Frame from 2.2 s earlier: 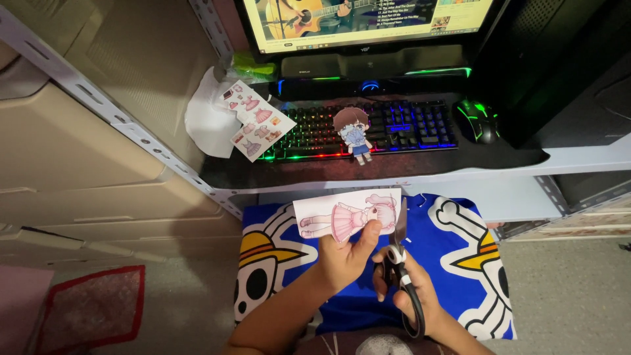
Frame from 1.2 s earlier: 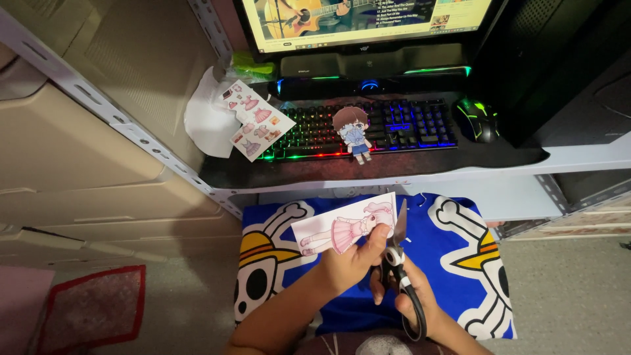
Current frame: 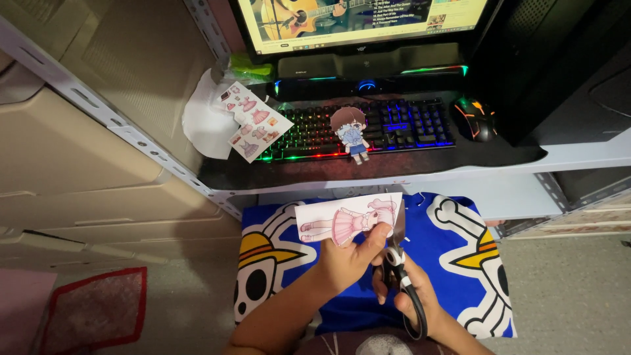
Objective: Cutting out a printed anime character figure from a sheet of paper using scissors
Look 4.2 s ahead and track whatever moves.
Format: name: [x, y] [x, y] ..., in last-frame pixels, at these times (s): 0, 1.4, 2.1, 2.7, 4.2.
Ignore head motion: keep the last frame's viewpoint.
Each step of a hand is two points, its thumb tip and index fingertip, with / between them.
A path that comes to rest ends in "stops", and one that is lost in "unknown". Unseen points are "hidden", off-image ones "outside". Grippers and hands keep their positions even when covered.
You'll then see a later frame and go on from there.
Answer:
paper with pink anime girl print: [348, 217] [357, 203] [362, 201] [363, 200] [350, 244]
left hand: [384, 229]/[383, 222] [384, 229]/[379, 227] [384, 230]/[381, 225] [383, 233]/[383, 228] [384, 243]/[390, 234]
right hand: [400, 296]/[372, 259] [404, 299]/[372, 260] [406, 301]/[375, 263] [410, 304]/[374, 264] [414, 294]/[375, 257]

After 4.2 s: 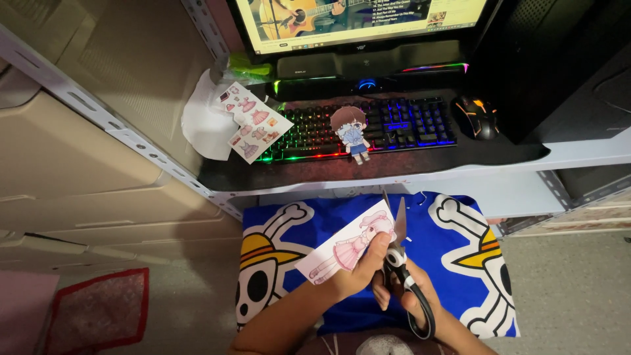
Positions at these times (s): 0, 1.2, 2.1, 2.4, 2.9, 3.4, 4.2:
paper with pink anime girl print: [348, 245] [342, 229] [345, 222] [346, 222] [346, 222] [349, 219] [347, 236]

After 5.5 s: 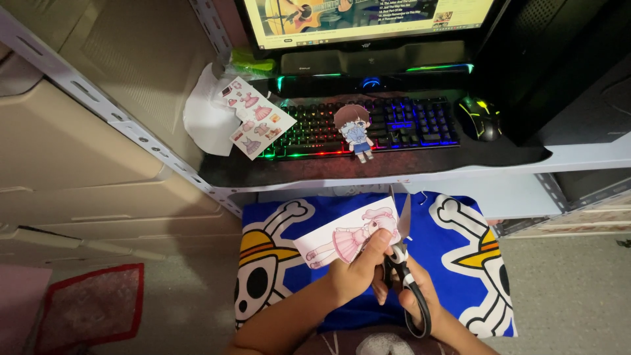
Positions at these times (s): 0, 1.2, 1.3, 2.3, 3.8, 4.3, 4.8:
right hand: [407, 295]/[376, 241] [405, 292]/[372, 257] [405, 292]/[372, 257] [406, 299]/[372, 250] [402, 292]/[371, 256] stops

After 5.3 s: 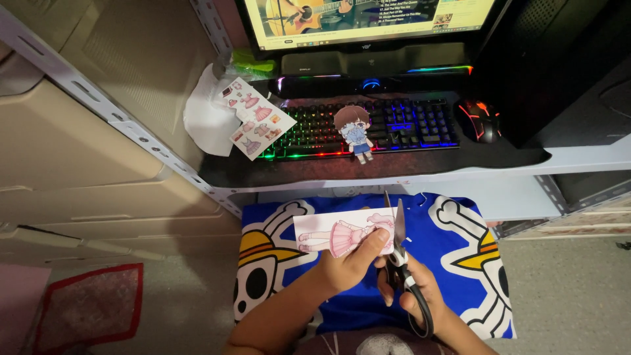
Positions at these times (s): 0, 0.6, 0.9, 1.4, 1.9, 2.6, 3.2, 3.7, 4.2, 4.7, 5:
right hand: [406, 297]/[375, 259] [415, 304]/[377, 247] [412, 301]/[377, 245] [410, 300]/[374, 260] [411, 301]/[374, 258] [408, 294]/[375, 251] [406, 293]/[374, 255] [410, 299]/[374, 260] [414, 301]/[377, 264] [413, 301]/[377, 266] [416, 304]/[375, 260]

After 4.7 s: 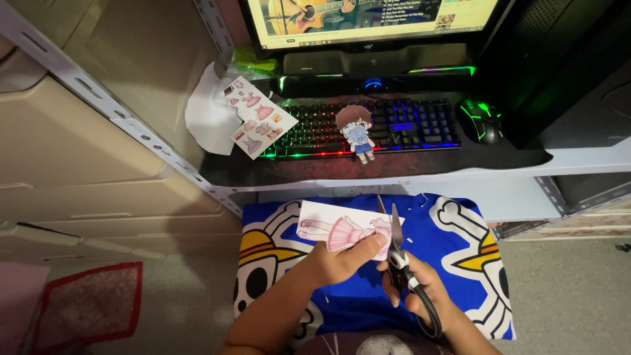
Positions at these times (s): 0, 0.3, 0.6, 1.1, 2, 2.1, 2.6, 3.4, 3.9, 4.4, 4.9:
paper with pink anime girl print: [349, 228] [348, 236] [350, 239] [350, 237] [359, 252] [356, 248] [358, 249] [360, 250] [357, 247] [356, 245] [354, 241]
left hand: [377, 242]/[386, 243] [382, 246]/[393, 244] [385, 246]/[395, 245] [377, 236]/[377, 207] [388, 249]/[378, 222] [386, 249]/[375, 220] [390, 251]/[375, 220] [393, 251]/[379, 221] [387, 245]/[375, 218] [383, 241]/[374, 216] [378, 238]/[372, 214]
right hand: [414, 302]/[379, 266] [418, 304]/[376, 260] [421, 302]/[377, 260] [423, 298]/[377, 260] [420, 294]/[373, 243] [421, 295]/[374, 242] [418, 291]/[373, 249] [411, 292]/[376, 253] [410, 292]/[379, 239] [409, 290]/[377, 242] [405, 287]/[375, 253]

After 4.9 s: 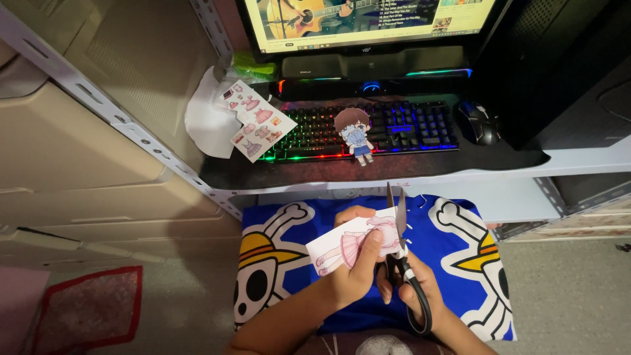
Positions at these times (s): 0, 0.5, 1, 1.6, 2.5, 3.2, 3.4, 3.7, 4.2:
paper with pink anime girl print: [353, 242] [349, 236] [348, 233] [347, 230] [346, 228] [346, 228] [345, 227] [345, 224] [344, 212]
left hand: [377, 239]/[371, 215] [372, 232]/[367, 209] [382, 234]/[390, 241] [380, 232]/[389, 236] [382, 233]/[387, 233] [381, 231]/[387, 242] [380, 230]/[386, 243] [380, 231]/[386, 236] [379, 231]/[382, 230]

